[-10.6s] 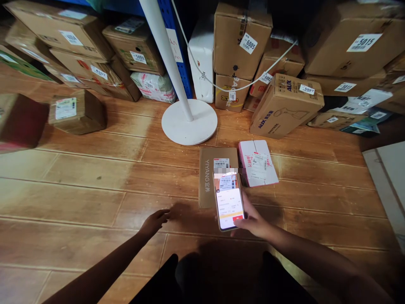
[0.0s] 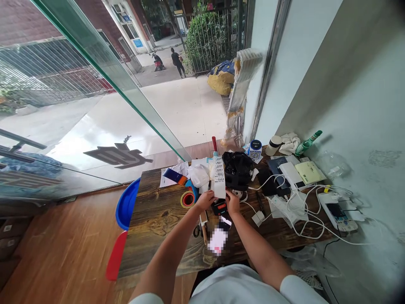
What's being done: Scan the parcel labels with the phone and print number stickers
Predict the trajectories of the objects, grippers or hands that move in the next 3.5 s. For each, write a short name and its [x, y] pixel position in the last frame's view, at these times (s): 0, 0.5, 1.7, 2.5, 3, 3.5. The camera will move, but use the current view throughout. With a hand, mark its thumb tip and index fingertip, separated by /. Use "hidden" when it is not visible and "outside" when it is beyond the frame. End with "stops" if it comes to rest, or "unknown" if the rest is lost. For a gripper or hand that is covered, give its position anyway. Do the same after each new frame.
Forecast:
strip of printed number stickers: [219, 177] [217, 176] [203, 193] [167, 223] [199, 221] [175, 250]
left hand: [218, 198]/[215, 199] [218, 195]/[220, 193] [197, 220]/[206, 221] [153, 264]/[154, 250] [197, 231]/[200, 230] [162, 298]/[165, 301]
right hand: [227, 197]/[223, 190] [225, 194]/[223, 188] [201, 220]/[202, 220] [185, 204]/[186, 201] unknown

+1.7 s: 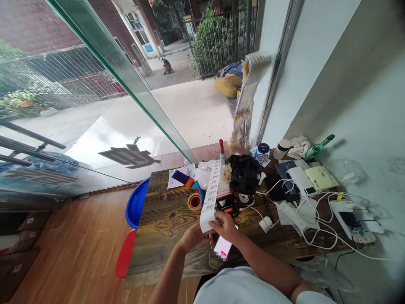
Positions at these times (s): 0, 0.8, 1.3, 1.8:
strip of printed number stickers: [211, 196] [176, 226] [207, 225] [183, 256]
left hand: [204, 223]/[213, 225] [162, 266]/[163, 251] [205, 235]/[208, 233] [172, 302]/outside
right hand: [208, 223]/[210, 224] [194, 207]/[194, 204] unknown

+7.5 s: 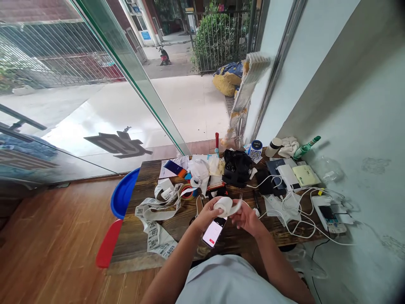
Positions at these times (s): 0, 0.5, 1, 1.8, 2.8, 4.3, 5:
white label roll: [224, 207] [229, 217] [228, 205] [225, 208] [221, 192] stops
left hand: [224, 211]/[226, 200] [229, 225]/[233, 215] [229, 217]/[227, 205] [223, 210]/[224, 204] [216, 191]/[215, 189] [212, 193]/[215, 189] [214, 195]/[217, 189]
right hand: [244, 208]/[231, 204] [233, 199]/[234, 202] [230, 198]/[230, 198] [227, 208]/[224, 206] [223, 195]/[221, 190] [221, 192]/[217, 192] [223, 196]/[217, 195]

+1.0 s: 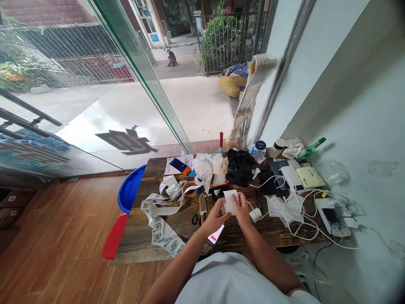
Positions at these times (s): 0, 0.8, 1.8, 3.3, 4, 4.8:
white label roll: [230, 203] [228, 206] [224, 191] stops
left hand: [232, 214]/[229, 203] [226, 208]/[226, 202] [219, 189]/[218, 188] [214, 192]/[218, 187] [217, 194]/[220, 187] [218, 192]/[220, 188]
right hand: [232, 195]/[233, 196] [229, 206]/[226, 203] [226, 193]/[224, 188] [224, 191]/[220, 190] [226, 194]/[219, 193] [226, 195]/[221, 196]

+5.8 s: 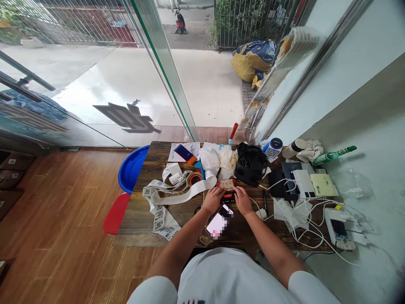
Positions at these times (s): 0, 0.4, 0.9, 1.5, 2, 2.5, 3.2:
black pouch: [249, 171] [249, 171] [249, 171] [248, 172] [266, 177] [268, 182] [268, 182]
left hand: [221, 198]/[228, 189] [222, 200]/[228, 191] [221, 198]/[219, 188] [196, 222]/[197, 214] [180, 243]/[181, 234] [201, 231]/[202, 222] [225, 217]/[225, 206]
right hand: [236, 194]/[232, 187] [237, 195]/[233, 187] [246, 203]/[243, 198] [244, 186]/[246, 175] [259, 187]/[255, 179] [250, 219]/[250, 223] [243, 231]/[243, 234]

